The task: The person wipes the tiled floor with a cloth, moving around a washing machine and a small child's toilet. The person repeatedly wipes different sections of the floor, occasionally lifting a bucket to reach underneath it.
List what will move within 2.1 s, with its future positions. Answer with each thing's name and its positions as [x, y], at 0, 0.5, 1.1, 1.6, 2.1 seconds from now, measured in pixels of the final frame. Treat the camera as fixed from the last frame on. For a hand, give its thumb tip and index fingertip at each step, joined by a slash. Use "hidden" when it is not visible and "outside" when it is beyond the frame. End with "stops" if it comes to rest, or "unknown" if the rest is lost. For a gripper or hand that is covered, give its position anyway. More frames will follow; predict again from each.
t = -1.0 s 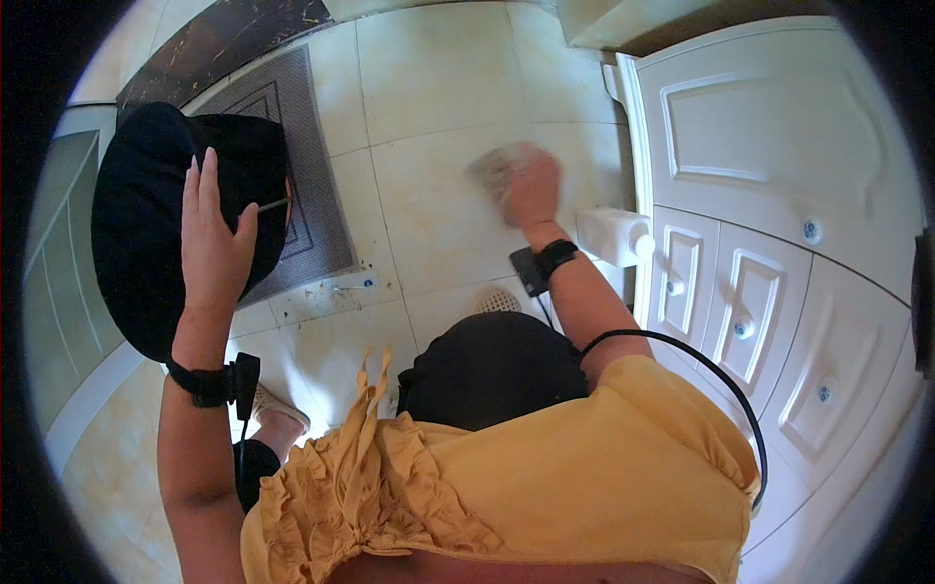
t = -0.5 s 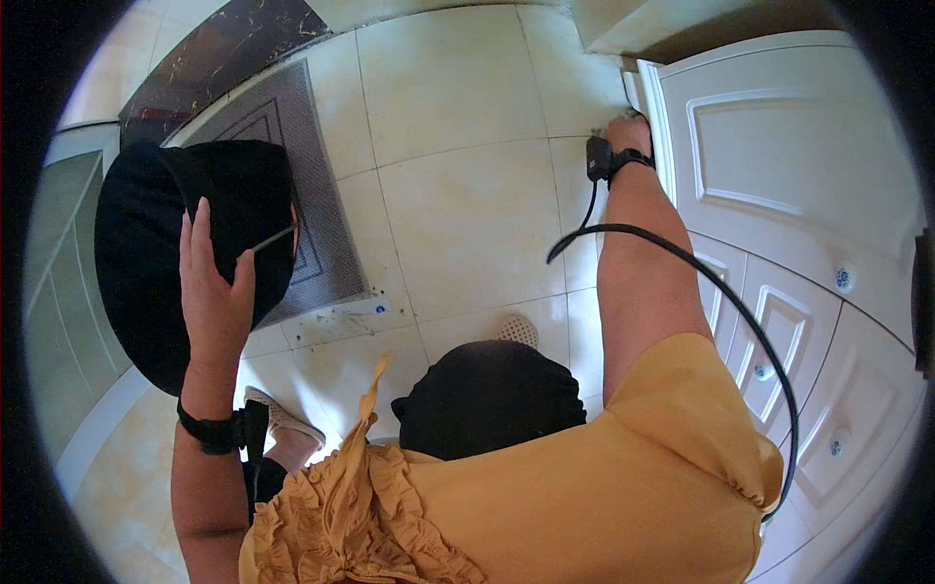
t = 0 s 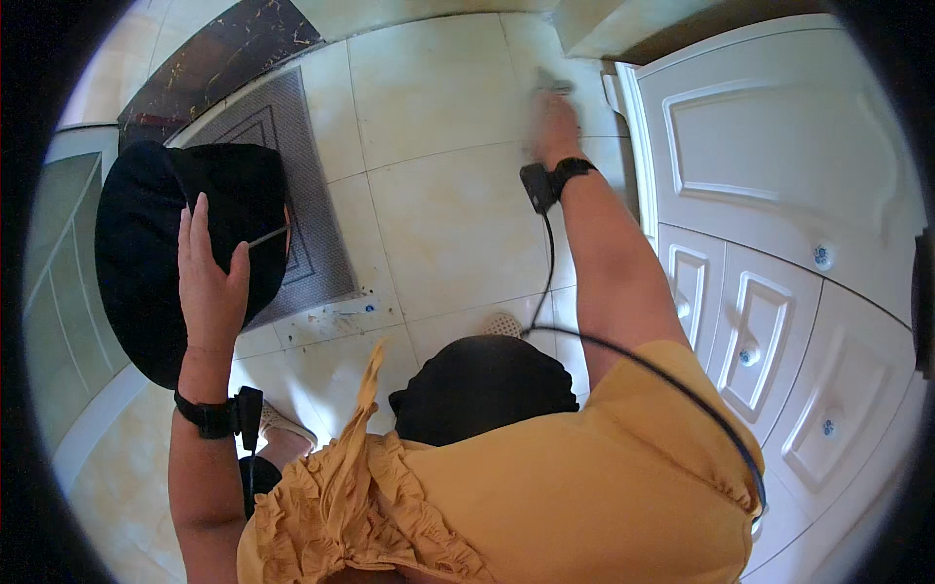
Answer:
grey-beige cleaning cloth: [551, 96] [596, 148] [541, 120] [517, 158] [535, 191]
right hand: [538, 108]/[538, 100] [570, 141]/[599, 128] [504, 118]/[516, 107] [548, 126]/[555, 119] [616, 132]/[622, 134]

